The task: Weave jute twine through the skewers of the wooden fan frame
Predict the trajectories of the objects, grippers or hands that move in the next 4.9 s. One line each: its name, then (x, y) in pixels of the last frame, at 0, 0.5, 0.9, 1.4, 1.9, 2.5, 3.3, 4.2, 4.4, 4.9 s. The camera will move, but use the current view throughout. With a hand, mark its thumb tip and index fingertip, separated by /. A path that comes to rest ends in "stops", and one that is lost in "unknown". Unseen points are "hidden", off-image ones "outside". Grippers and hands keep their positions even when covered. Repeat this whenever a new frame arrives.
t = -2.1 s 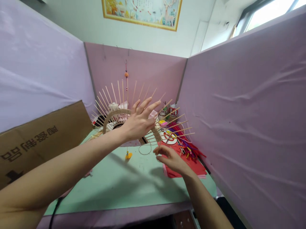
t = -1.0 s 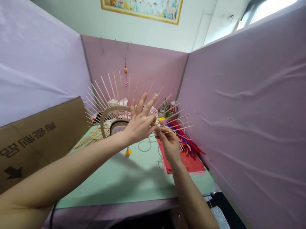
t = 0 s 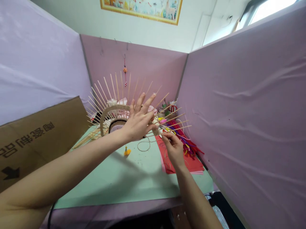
wooden skewer fan frame: (128, 116) (126, 115) (126, 116) (125, 117) (124, 118) (125, 120) (123, 119) (126, 124) (127, 126) (130, 133)
jute twine strand: (160, 139) (162, 140) (181, 136) (182, 138) (155, 142) (153, 144) (156, 142) (158, 152) (158, 155) (158, 162)
left hand: (155, 125)/(153, 121) (155, 125)/(152, 121) (155, 127)/(151, 124) (154, 127)/(150, 124) (153, 129)/(149, 126) (153, 129)/(151, 128) (152, 121)/(153, 120) (156, 129)/(156, 130) (158, 131)/(157, 131) (156, 145)/(156, 141)
right hand: (163, 137)/(162, 137) (166, 141)/(165, 142) (189, 137)/(189, 139) (190, 143)/(189, 144) (158, 147)/(155, 149) (154, 139)/(156, 138) (158, 144)/(157, 143) (158, 145)/(157, 145) (158, 147)/(157, 144) (160, 154)/(159, 153)

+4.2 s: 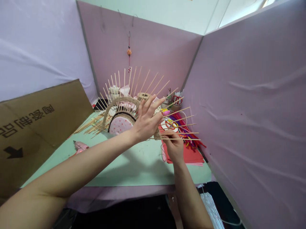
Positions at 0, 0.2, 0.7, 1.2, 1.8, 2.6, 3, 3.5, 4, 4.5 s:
wooden skewer fan frame: (130, 112) (131, 114) (133, 121) (134, 125) (131, 128) (130, 130) stops
jute twine strand: (162, 142) (161, 145) (160, 151) (161, 152) (165, 158) (168, 166) (162, 166) (161, 167) (162, 169) (176, 176)
left hand: (162, 119)/(161, 119) (164, 120)/(162, 122) (160, 135)/(160, 131) (158, 150)/(158, 153) (156, 160)/(153, 163) (152, 167)/(153, 167) (153, 169)/(151, 169) (153, 169)/(151, 170) (153, 169)/(150, 169) (152, 168)/(149, 168)
right hand: (163, 135)/(162, 135) (162, 137)/(161, 135) (162, 144)/(161, 143) (161, 149)/(160, 147) (168, 156)/(167, 155) (173, 167)/(172, 167) (165, 166)/(163, 166) (164, 174)/(161, 165) (163, 166)/(165, 173) (181, 177)/(179, 177)

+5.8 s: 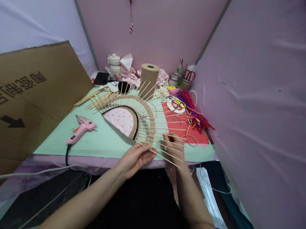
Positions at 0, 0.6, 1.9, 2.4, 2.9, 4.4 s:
pink hot glue gun: (83, 128) (83, 128) (82, 129) (93, 128) (121, 152) (137, 153)
jute twine strand: (163, 138) (158, 139) (155, 141) stops
left hand: (151, 146)/(150, 147) (149, 149)/(148, 149) (89, 132)/(76, 126) (93, 134)/(93, 133) (123, 164)/(125, 163) (147, 163)/(147, 153)
right hand: (164, 134)/(165, 139) (162, 143)/(159, 134) (153, 144)/(153, 147) stops

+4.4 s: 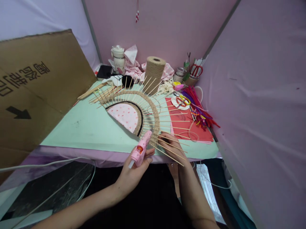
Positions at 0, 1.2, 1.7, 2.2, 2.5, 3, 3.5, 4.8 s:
pink hot glue gun: (142, 148) (136, 163) (137, 163) (136, 163) (137, 163) (137, 163) (137, 164) (78, 116)
left hand: (152, 158)/(151, 149) (138, 171)/(136, 170) (138, 170)/(134, 171) (138, 169)/(134, 171) (138, 169)/(132, 173) (138, 170)/(132, 174) (139, 170)/(132, 173) (82, 118)/(74, 115)

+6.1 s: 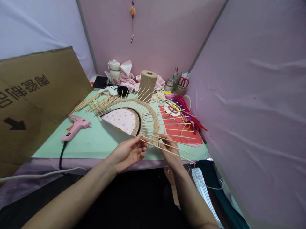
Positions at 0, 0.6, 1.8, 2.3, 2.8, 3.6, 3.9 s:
wooden skewer fan frame: (132, 110) (137, 107) (137, 109) (136, 110) (135, 111) (132, 116) (133, 117)
jute twine strand: (160, 139) (167, 142) (169, 141) (164, 139) (163, 137) (160, 142) (160, 144)
left hand: (141, 136)/(147, 141) (149, 130)/(155, 133) (147, 132)/(155, 136) (146, 134)/(153, 137) (145, 135)/(151, 140) (145, 142)/(149, 146) (144, 144)/(150, 148)
right hand: (157, 141)/(157, 138) (170, 147)/(171, 142) (172, 137)/(173, 130) (159, 138)/(159, 142) (161, 136)/(160, 141) (158, 141)/(157, 147) (157, 144)/(158, 149)

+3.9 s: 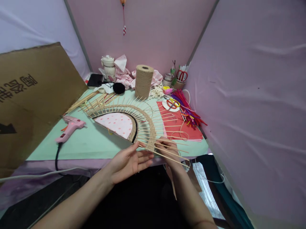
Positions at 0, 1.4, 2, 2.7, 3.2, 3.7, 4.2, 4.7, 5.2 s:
jute twine strand: (157, 141) (171, 148) (181, 153) (156, 132) (158, 132) (159, 133) (168, 139) (180, 143) (161, 134)
left hand: (141, 143)/(147, 147) (150, 147)/(150, 145) (149, 148)/(149, 145) (149, 152)/(149, 149) (150, 153)/(152, 147) (150, 147)/(156, 146) (149, 147)/(154, 146) (149, 148)/(154, 146) (149, 150)/(155, 149)
right hand: (155, 142)/(155, 147) (176, 149)/(174, 150) (190, 155)/(187, 154) (157, 129)/(158, 134) (158, 129)/(160, 134) (160, 130)/(161, 135) (173, 138)/(172, 140) (186, 143)/(184, 144) (162, 131)/(162, 134)

